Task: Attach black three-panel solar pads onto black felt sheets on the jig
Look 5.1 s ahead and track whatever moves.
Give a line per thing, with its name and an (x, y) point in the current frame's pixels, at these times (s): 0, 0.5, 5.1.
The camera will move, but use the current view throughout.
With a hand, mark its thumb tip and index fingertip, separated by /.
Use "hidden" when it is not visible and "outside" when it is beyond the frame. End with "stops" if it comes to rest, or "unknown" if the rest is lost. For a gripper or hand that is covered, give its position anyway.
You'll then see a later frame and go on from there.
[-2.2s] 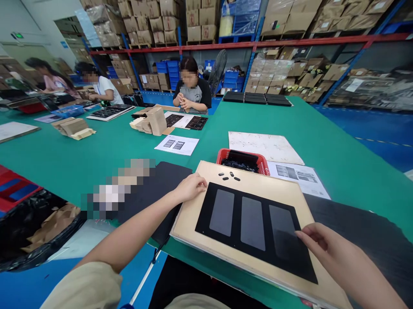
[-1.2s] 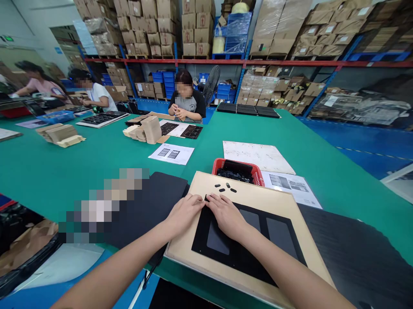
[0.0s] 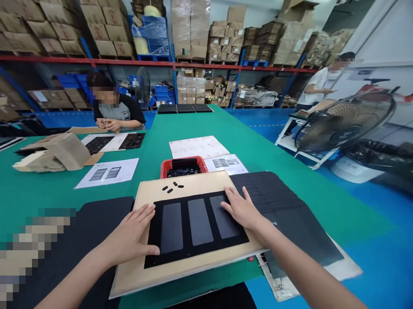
left hand: (159, 250)/(158, 212) (163, 237)/(157, 211) (162, 227)/(159, 197)
right hand: (222, 204)/(224, 190) (246, 248)/(243, 219) (226, 203)/(226, 185)

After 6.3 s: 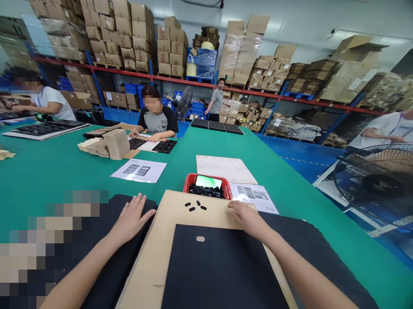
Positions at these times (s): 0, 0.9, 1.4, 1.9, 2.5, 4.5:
right hand: (232, 210)/(226, 209) (218, 192)/(217, 188) (214, 198)/(214, 196) (213, 195)/(214, 192) stops

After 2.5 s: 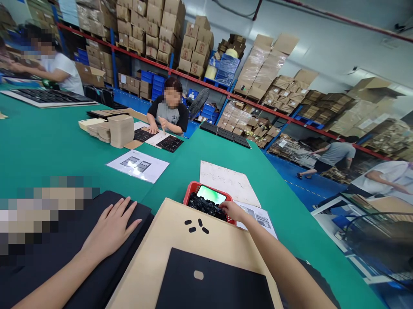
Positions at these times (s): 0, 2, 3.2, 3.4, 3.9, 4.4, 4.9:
small black oval piece: (205, 230) (205, 230) (205, 230) (205, 230) (205, 230) (204, 228) (202, 244)
left hand: (138, 218)/(135, 203) (139, 218)/(135, 203) (138, 218)/(135, 202) (138, 218)/(135, 202) (138, 219)/(135, 203) (138, 219)/(134, 202) (150, 225)/(151, 212)
right hand: (219, 210)/(219, 209) (218, 213)/(218, 208) (230, 208)/(220, 208) (232, 208)/(224, 206) (218, 219)/(215, 220) (211, 232)/(208, 232) (210, 249)/(207, 249)

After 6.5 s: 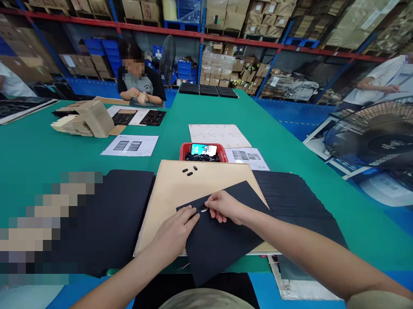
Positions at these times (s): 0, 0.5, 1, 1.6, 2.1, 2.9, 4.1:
small black oval piece: (203, 208) (204, 209) (203, 208) (203, 209) (205, 208) hidden (204, 195)
left hand: (186, 226)/(200, 216) (186, 223)/(200, 216) (186, 223)/(200, 217) (186, 222)/(200, 216) (184, 222)/(204, 210) (191, 218)/(208, 206) (200, 242)/(199, 197)
right hand: (206, 203)/(210, 211) (206, 205)/(212, 214) (207, 205)/(211, 213) (207, 205)/(211, 212) (207, 206)/(210, 212) (220, 196)/(216, 199) (270, 225)/(270, 206)

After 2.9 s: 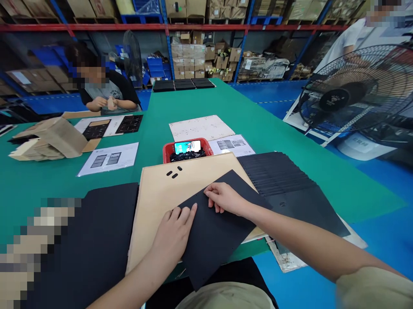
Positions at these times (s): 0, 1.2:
left hand: (181, 223)/(197, 205) (194, 244)/(187, 199)
right hand: (207, 192)/(204, 196) (259, 209)/(257, 190)

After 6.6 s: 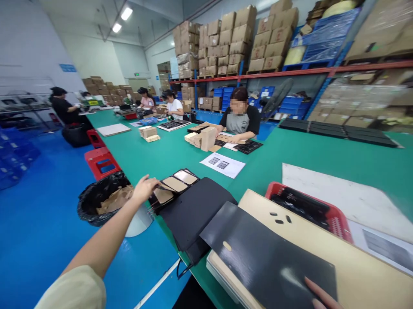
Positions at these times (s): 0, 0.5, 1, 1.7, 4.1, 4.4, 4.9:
black felt sheet with oval hole: hidden (303, 292) (321, 308) (321, 308) hidden hidden hidden
black three-panel solar pad: hidden hidden (286, 189) (339, 297) (326, 301) (317, 297) (316, 299)

